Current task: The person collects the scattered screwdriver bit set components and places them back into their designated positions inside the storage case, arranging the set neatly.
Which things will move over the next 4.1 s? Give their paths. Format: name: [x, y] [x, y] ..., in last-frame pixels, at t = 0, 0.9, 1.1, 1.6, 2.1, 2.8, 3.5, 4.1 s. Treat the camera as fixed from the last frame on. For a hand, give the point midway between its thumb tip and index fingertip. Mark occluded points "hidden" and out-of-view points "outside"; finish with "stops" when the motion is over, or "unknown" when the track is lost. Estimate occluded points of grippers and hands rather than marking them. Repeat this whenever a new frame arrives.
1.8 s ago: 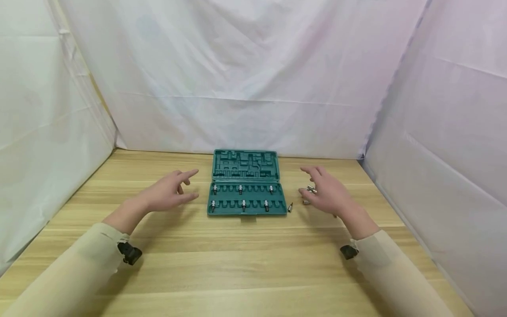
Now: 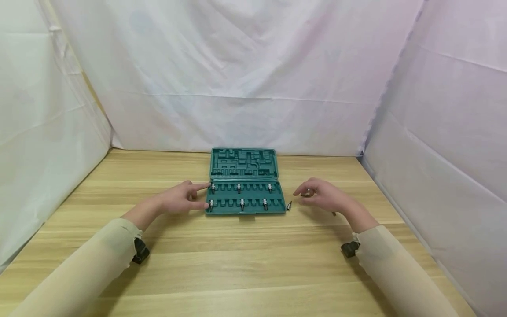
silver socket screwdriver bit: [289, 205] [289, 206] [289, 207] [290, 203] [288, 193] [276, 177] [261, 171] [249, 170]
right hand: [299, 199] [290, 209] [291, 210] [292, 206] [290, 195] [277, 178] [262, 170] [249, 169]

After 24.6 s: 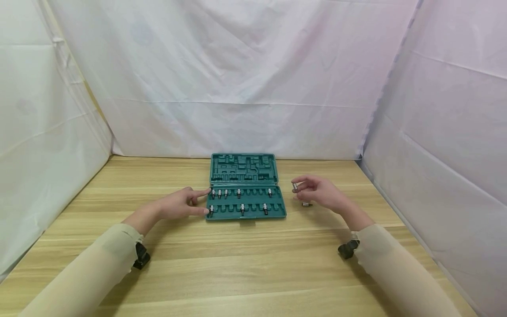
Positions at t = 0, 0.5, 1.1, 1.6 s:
silver socket screwdriver bit: [295, 187] [281, 184] [260, 182] [249, 180]
right hand: [296, 188] [282, 185] [260, 183] [249, 181]

